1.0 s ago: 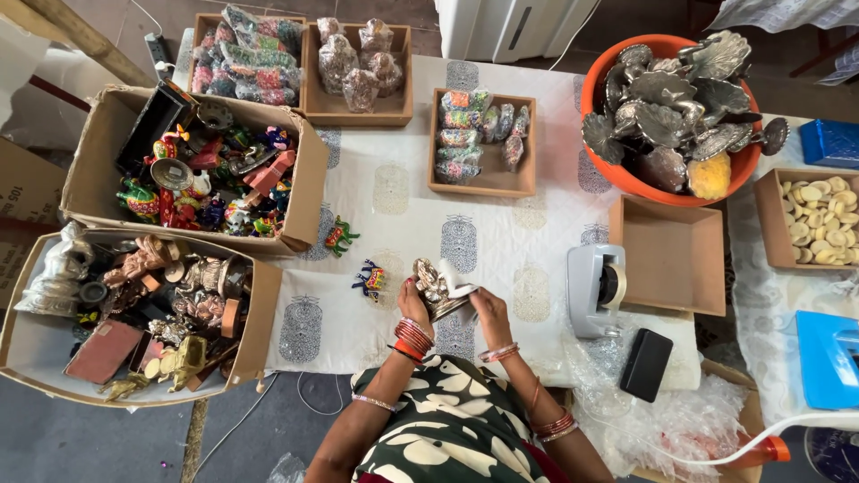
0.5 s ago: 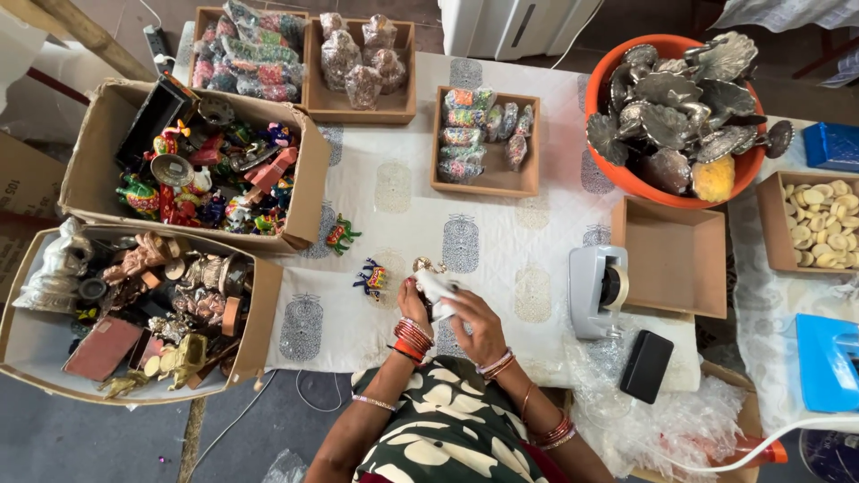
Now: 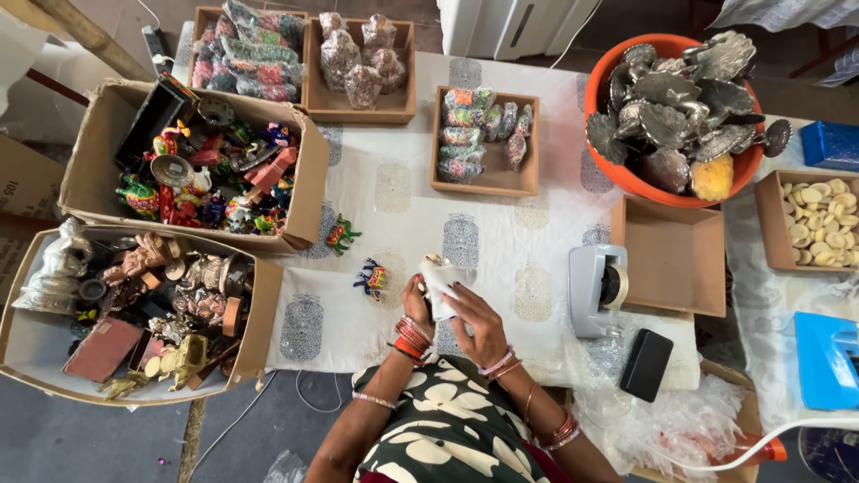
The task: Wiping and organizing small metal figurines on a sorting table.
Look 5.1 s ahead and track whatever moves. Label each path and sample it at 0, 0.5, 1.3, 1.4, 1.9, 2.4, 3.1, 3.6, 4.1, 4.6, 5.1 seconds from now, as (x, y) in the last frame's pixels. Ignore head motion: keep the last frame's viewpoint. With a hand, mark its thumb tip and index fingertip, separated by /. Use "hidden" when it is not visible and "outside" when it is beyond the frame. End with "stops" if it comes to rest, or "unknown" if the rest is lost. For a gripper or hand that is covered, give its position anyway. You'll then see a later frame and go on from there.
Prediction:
shiny metal deity figurine: (429, 282) (445, 282) (448, 292) (441, 278) (445, 283) (454, 303) (440, 284) (447, 298) (444, 297) (440, 309) (443, 307)
white wiping cloth: (442, 286) (469, 281) (461, 257) (462, 272) (462, 263) (466, 254) (463, 270) (465, 256) (446, 256) (435, 275) (446, 264)
left hand: (418, 276)/(431, 271) (422, 270)/(431, 267) (440, 273)/(446, 258) (430, 268)/(435, 257) (436, 267)/(441, 258) (450, 281)/(459, 270) (426, 268)/(452, 268) (440, 280)/(461, 284) (438, 282)/(457, 283) (440, 276)/(456, 277) (440, 277)/(454, 273)
right hand: (451, 315)/(446, 297) (476, 290)/(465, 283) (467, 291)/(461, 271) (464, 311)/(463, 287) (468, 302)/(462, 280) (471, 290)/(467, 269) (473, 309)/(471, 289) (472, 298)/(464, 270) (461, 297)/(446, 271) (447, 309)/(432, 287) (452, 300)/(440, 274)

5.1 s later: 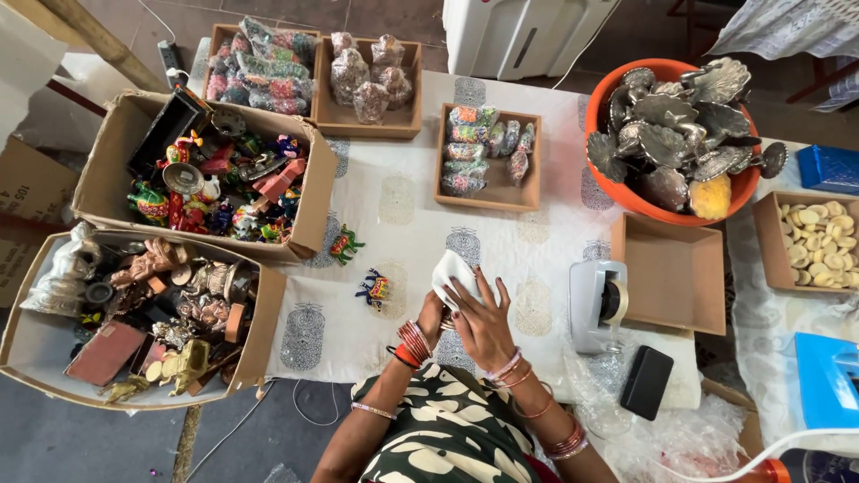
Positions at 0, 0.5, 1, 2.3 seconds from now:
shiny metal deity figurine: (447, 319) (451, 300) (456, 281) (460, 305)
white wiping cloth: (452, 276) (453, 277) (442, 297) (431, 336)
left hand: (444, 290)/(458, 286) (440, 289)/(446, 279) (435, 288)/(443, 281) (442, 306)/(455, 305)
right hand: (458, 312)/(446, 286) (452, 310)/(449, 280) (456, 329)/(442, 303) (454, 360)/(430, 344)

